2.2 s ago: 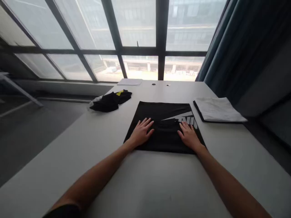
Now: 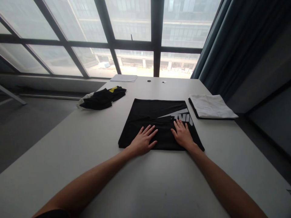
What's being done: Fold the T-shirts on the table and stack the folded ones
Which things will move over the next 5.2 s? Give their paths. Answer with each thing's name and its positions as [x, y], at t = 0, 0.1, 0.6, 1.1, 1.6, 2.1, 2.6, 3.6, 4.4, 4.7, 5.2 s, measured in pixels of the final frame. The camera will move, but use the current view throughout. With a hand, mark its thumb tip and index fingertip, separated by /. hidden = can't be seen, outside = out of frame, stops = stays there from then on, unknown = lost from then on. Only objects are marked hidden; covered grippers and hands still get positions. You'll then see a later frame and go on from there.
right hand: [173, 128]/[175, 121] [172, 128]/[174, 120] [167, 133]/[168, 123] [184, 125]/[186, 121] [177, 127]/[177, 121] [179, 127]/[180, 120] [179, 127]/[180, 120] [178, 127]/[179, 121] [190, 149]/[185, 138] [199, 153]/[193, 145] [205, 150]/[197, 147]

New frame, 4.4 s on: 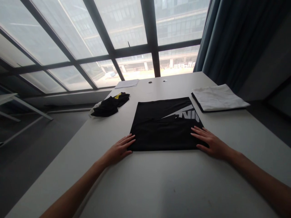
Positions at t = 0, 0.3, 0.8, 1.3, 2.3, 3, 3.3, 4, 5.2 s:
black T-shirt with white Nike logo: [165, 124] [165, 124] [166, 124] [166, 129] [165, 135] [164, 131] stops
left hand: [132, 151]/[137, 140] [130, 152]/[135, 147] [128, 151]/[134, 147] [122, 155]/[127, 154] [132, 124]/[132, 123] [134, 120]/[132, 117] [159, 128]/[161, 120] [163, 132]/[163, 123] [145, 126]/[142, 119]
right hand: [198, 145]/[191, 134] [208, 148]/[200, 140] [213, 145]/[205, 142] [218, 152]/[212, 152] [194, 117]/[193, 115] [192, 112]/[192, 110] [168, 126]/[166, 118] [193, 127]/[193, 119] [181, 121]/[182, 114]

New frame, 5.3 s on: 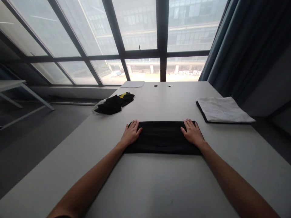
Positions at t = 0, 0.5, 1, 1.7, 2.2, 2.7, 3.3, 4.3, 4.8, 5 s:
black T-shirt with white Nike logo: [164, 137] [164, 137] [164, 137] [164, 137] [164, 137] [164, 137] [165, 136] [153, 137] [153, 136] [152, 134]
left hand: [141, 128]/[139, 121] [159, 131]/[158, 122] [167, 136]/[165, 127] [166, 136]/[165, 127] [167, 136]/[166, 127] [167, 136]/[166, 127] [167, 136]/[166, 127] [166, 129]/[159, 120] [169, 134]/[167, 120] [164, 127]/[162, 114]
right hand: [183, 128]/[185, 121] [181, 127]/[181, 120] [173, 135]/[172, 126] [178, 132]/[179, 124] [186, 126]/[187, 120] unknown

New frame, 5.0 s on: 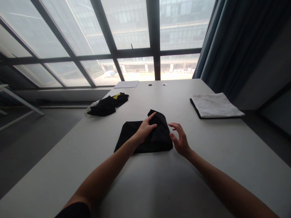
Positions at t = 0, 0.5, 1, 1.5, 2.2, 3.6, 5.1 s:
black T-shirt with white Nike logo: [146, 134] [139, 136] [145, 134] [147, 134] [148, 134] [146, 134] [150, 139]
left hand: [158, 126]/[156, 113] [130, 131]/[128, 119] [136, 133]/[133, 121] [135, 135]/[132, 123] [136, 133]/[133, 122] [147, 131]/[145, 122] [146, 132]/[144, 123]
right hand: [171, 134]/[169, 126] [162, 144]/[156, 130] [168, 142]/[161, 131] [171, 141]/[163, 130] [172, 141]/[161, 132] [167, 145]/[157, 138] [154, 138]/[155, 128]

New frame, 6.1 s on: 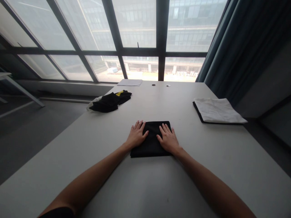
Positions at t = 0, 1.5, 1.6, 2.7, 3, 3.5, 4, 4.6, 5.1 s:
black T-shirt with white Nike logo: [152, 139] [154, 139] [153, 139] [186, 125] [219, 107] [218, 108] [216, 109] stops
left hand: [148, 131]/[145, 122] [143, 134]/[145, 128] [140, 136]/[140, 130] [171, 120]/[170, 111] [202, 103]/[202, 94] [207, 104]/[205, 97] [207, 105]/[207, 97] [188, 115]/[189, 108] [142, 124]/[144, 118]
right hand: [158, 135]/[160, 126] [170, 131]/[169, 127] [172, 134]/[171, 132] [204, 124]/[197, 115] [236, 105]/[231, 99] [233, 107]/[236, 104] [230, 109]/[230, 106] [204, 113]/[201, 107] [160, 123]/[159, 118]

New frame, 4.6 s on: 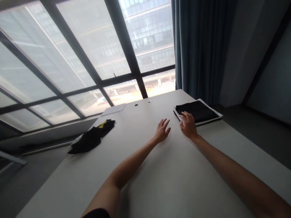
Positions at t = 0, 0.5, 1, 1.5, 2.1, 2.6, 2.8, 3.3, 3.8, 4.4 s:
black T-shirt with yellow print: [92, 137] [92, 137] [92, 137] [92, 137] [93, 138] [98, 138] [109, 142] [122, 143] [129, 140] [136, 143]
left hand: [169, 127]/[169, 120] [127, 152]/[129, 145] [128, 156]/[129, 147] [126, 155]/[128, 148] [98, 143]/[94, 138] [104, 144]/[106, 143] [122, 146]/[125, 144] [119, 144]/[119, 139] [134, 153]/[132, 144] [129, 148]/[129, 141]
right hand: [182, 121]/[178, 115] [145, 145]/[144, 140] [144, 151]/[144, 144] [144, 150]/[144, 144] [144, 150]/[144, 144] [143, 150]/[143, 144] [143, 149]/[143, 143] [134, 159]/[129, 152] [141, 147]/[142, 145] [144, 147]/[146, 148]

